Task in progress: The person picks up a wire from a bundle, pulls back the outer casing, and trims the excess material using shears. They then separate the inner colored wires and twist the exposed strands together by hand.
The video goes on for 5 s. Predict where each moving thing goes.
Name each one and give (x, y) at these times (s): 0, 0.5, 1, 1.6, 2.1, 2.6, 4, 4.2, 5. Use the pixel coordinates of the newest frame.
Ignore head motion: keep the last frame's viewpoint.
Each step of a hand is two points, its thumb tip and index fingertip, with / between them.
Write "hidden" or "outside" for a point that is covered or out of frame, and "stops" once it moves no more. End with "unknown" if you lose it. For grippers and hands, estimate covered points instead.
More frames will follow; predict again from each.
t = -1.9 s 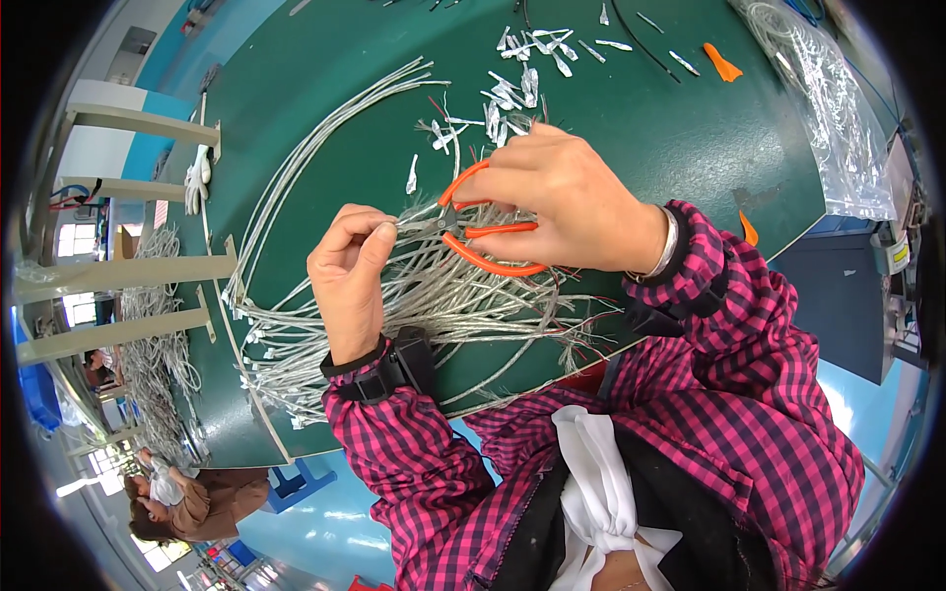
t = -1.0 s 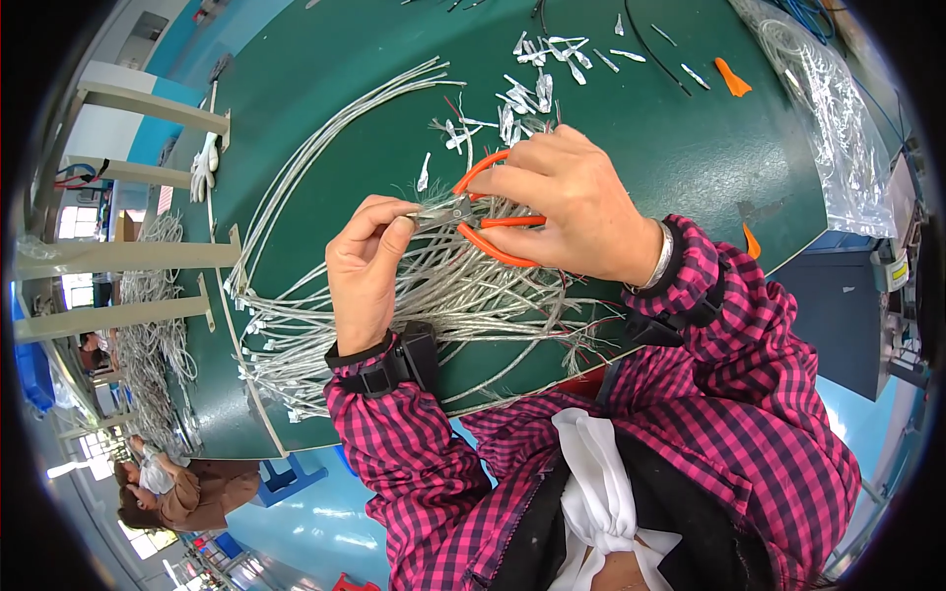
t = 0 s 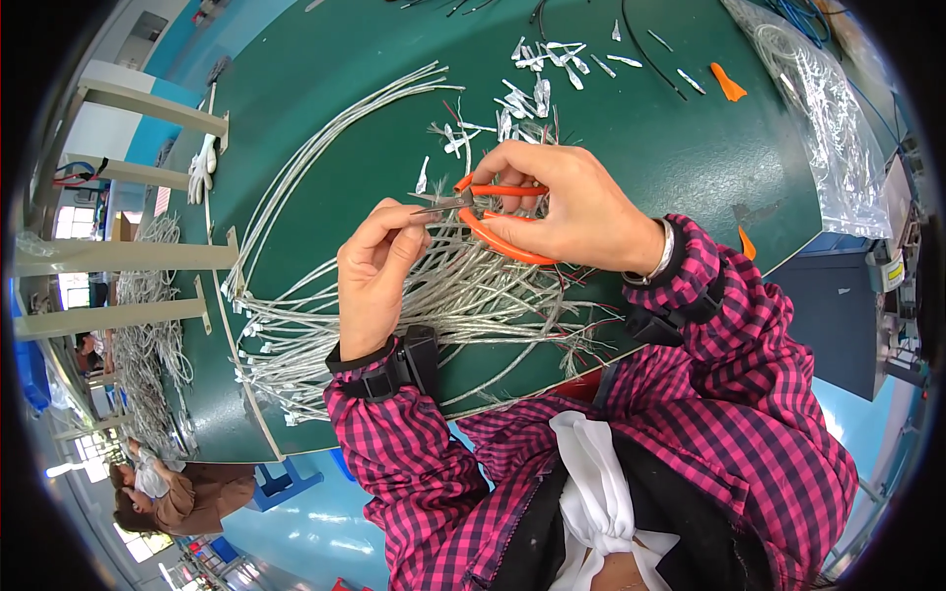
orange-handled shears: (485, 208) (520, 175) (585, 108) (603, 100) stops
silver braided cable: (432, 223) (432, 233) (443, 238) (476, 247) (458, 228) (458, 223) (462, 223) (458, 227) (458, 235)
left hand: (422, 230)/(432, 214) (430, 252)/(450, 257) (432, 262)/(460, 264) (456, 275)/(483, 281) (441, 237)/(443, 208) (443, 239)/(443, 217) (452, 235)/(437, 214) (444, 238)/(428, 211) (460, 246)/(452, 221)
right hand: (496, 222)/(488, 186) (515, 166)/(515, 145) (548, 118)/(545, 89) (495, 237)/(489, 233) (476, 236)/(464, 243) (486, 212)/(461, 218) (478, 228)/(472, 209) (478, 233)/(472, 229) (475, 233)/(466, 234)

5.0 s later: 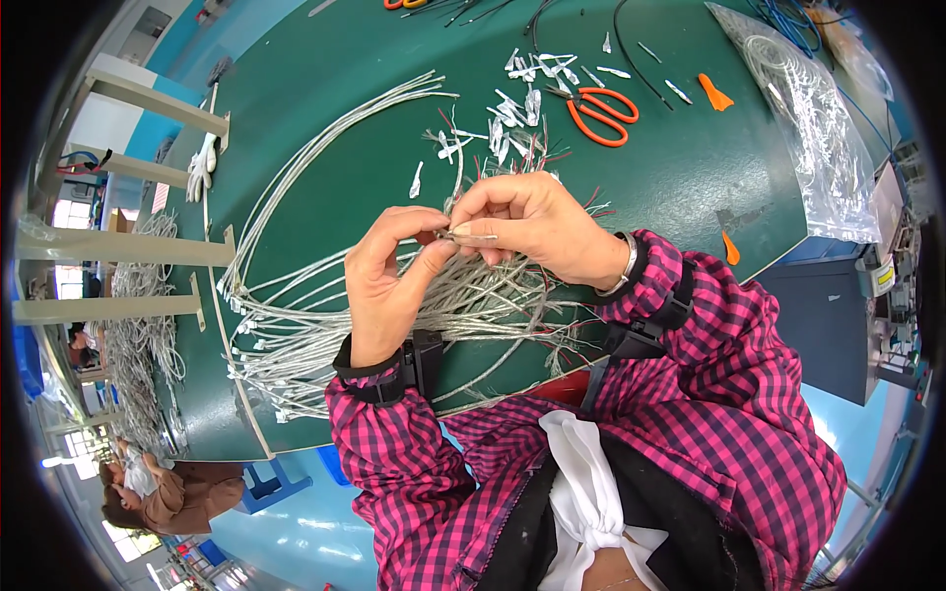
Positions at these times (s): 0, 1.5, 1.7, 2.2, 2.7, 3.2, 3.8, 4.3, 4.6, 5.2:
silver braided cable: (448, 235) (436, 224) (426, 230) (423, 228) (428, 218) (437, 218) (429, 232) (432, 224) (440, 220) (443, 212)
left hand: (450, 246)/(442, 222) (430, 227)/(425, 212) (407, 221)/(412, 211) (404, 217)/(410, 226) (419, 216)/(420, 224) (434, 225)/(430, 224) (382, 214)/(415, 214) (387, 217)/(416, 217) (431, 236)/(425, 216) (424, 237)/(416, 216)
right hand: (464, 232)/(456, 234) (456, 236)/(453, 230) (445, 235)/(443, 235) (441, 236)/(437, 242) (449, 225)/(445, 226) (455, 222)/(450, 215) (457, 241)/(445, 233) (465, 231)/(452, 222) (474, 231)/(457, 217) (472, 231)/(458, 213)

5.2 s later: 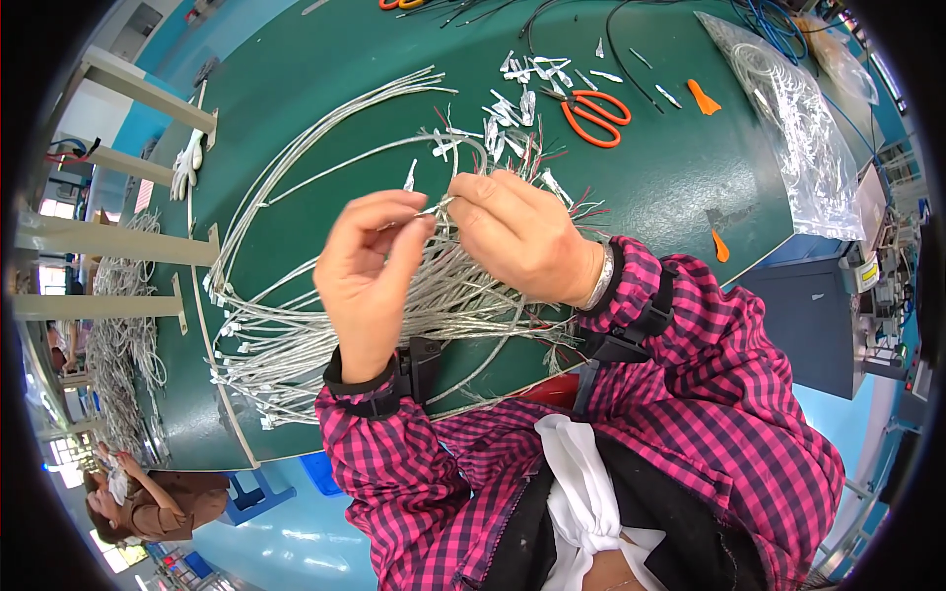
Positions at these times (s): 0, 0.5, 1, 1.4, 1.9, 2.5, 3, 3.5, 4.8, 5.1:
silver braided cable: (442, 207) (445, 224) (441, 209) (446, 205) (449, 207) (449, 208) (438, 207) (443, 204) (440, 208) (416, 201)
left hand: (422, 232)/(415, 210) (444, 237)/(456, 209) (434, 218)/(439, 209) (440, 221)/(442, 212) (440, 226)/(446, 221) (441, 226)/(445, 213) (434, 223)/(435, 212) (430, 222)/(432, 211) (433, 224)/(425, 215) (419, 217)/(410, 210)
right hand: (470, 227)/(457, 208) (468, 223)/(456, 237) (458, 213)/(447, 223) (466, 198)/(457, 206) (463, 201)/(457, 211) (471, 186)/(457, 189) (469, 190)/(447, 181) (464, 199)/(456, 200) (463, 208)/(462, 205) (571, 104)/(582, 94)

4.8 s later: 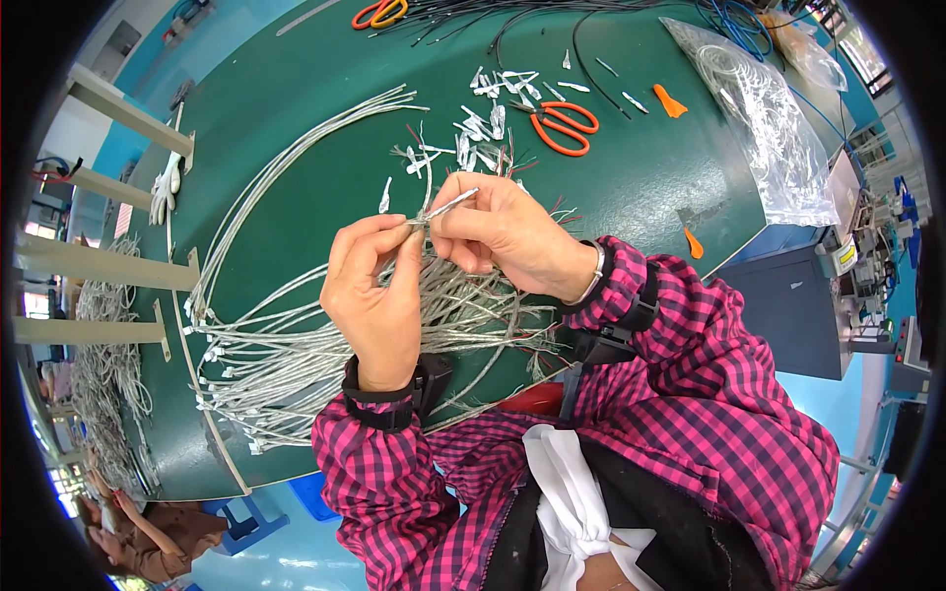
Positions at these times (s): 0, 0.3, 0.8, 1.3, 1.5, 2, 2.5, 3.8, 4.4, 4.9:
orange-handled shears: (554, 123) (554, 123) (554, 123) (554, 123) (554, 123) (554, 123) (544, 123) (451, 220) (447, 234) (451, 241)
silver braided cable: (420, 222) (396, 216) (400, 216) (422, 218) (423, 220) (422, 221) (400, 222) (347, 214) (378, 214) (386, 219)
left hand: (413, 238)/(405, 229) (399, 232)/(390, 225) (400, 234)/(390, 228) (407, 231)/(399, 220) (403, 233)/(399, 221) (409, 237)/(408, 231) (393, 230)/(390, 229) (352, 230)/(344, 226) (377, 233)/(367, 224) (382, 234)/(374, 226)
right hand: (442, 220)/(441, 218) (543, 116)/(552, 105) (475, 160)/(468, 154) (439, 199)/(434, 205) (438, 204)/(435, 211) (442, 199)/(442, 209) (542, 112)/(548, 100) (451, 232)/(429, 214) (443, 236)/(424, 238) (443, 244)/(429, 237)

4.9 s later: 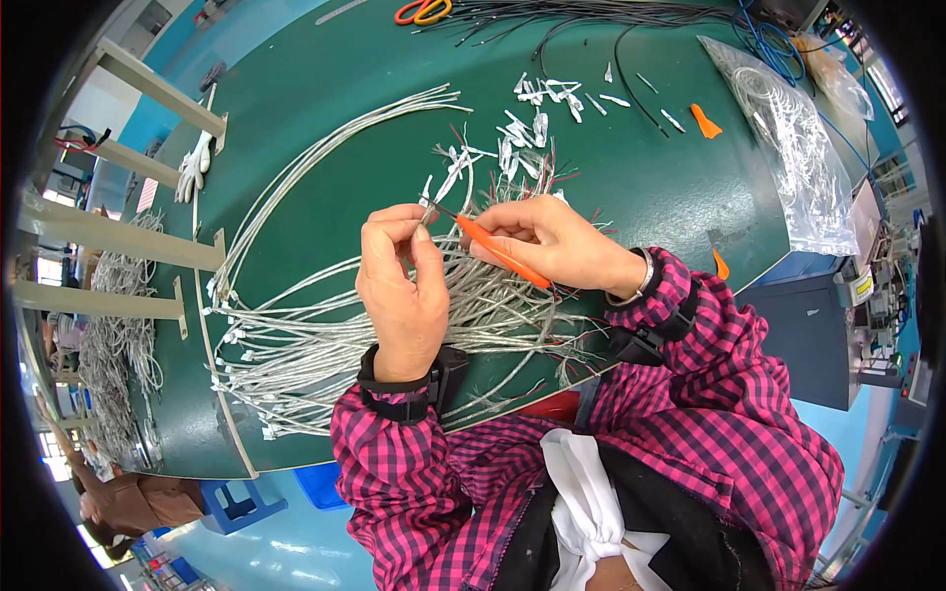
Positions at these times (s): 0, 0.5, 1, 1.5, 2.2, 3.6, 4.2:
orange-handled shears: (489, 244) (495, 238) (504, 234) (507, 236) (613, 117) stops
silver braided cable: (427, 217) (429, 223) (441, 233) (444, 227) (426, 219) (471, 225) (436, 217)
left hand: (423, 231)/(416, 223) (423, 233)/(418, 232) (429, 244)/(424, 243) (439, 242)/(436, 239) (425, 237)/(418, 229) (456, 242)/(454, 241) (433, 235)/(429, 228)
right hand: (482, 246)/(467, 238) (487, 247)/(474, 235) (495, 248)/(483, 228) (494, 253)/(484, 236) (561, 130)/(564, 115) (490, 217)/(479, 217) (545, 140)/(542, 118)

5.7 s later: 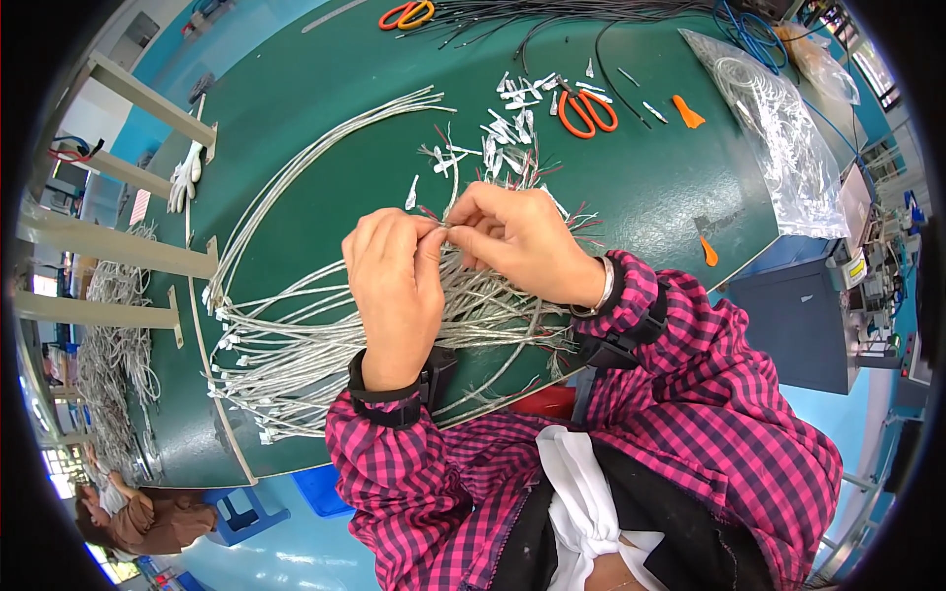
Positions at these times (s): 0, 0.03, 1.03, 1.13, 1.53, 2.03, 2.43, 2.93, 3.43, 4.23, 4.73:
silver braided cable: (445, 226) (445, 225) (443, 226) (443, 226) (438, 232) (440, 232) (436, 235) (428, 241) (438, 223) (445, 220) (451, 205)
left hand: (433, 231)/(428, 229) (434, 232)/(429, 230) (437, 241)/(432, 229) (435, 242)/(430, 232) (432, 240)/(425, 236) (431, 239)/(428, 229) (426, 239)/(426, 229) (403, 231)/(407, 218) (372, 221)/(363, 193) (435, 237)/(431, 230) (410, 235)/(403, 229)
right hand: (457, 235)/(459, 226) (456, 235)/(459, 227) (458, 236)/(466, 226) (458, 238)/(464, 228) (456, 243)/(462, 237) (457, 240)/(463, 230) (455, 247)/(459, 237) (446, 254)/(453, 246) (451, 244)/(456, 232) (459, 228)/(466, 221) (464, 214)/(470, 208)

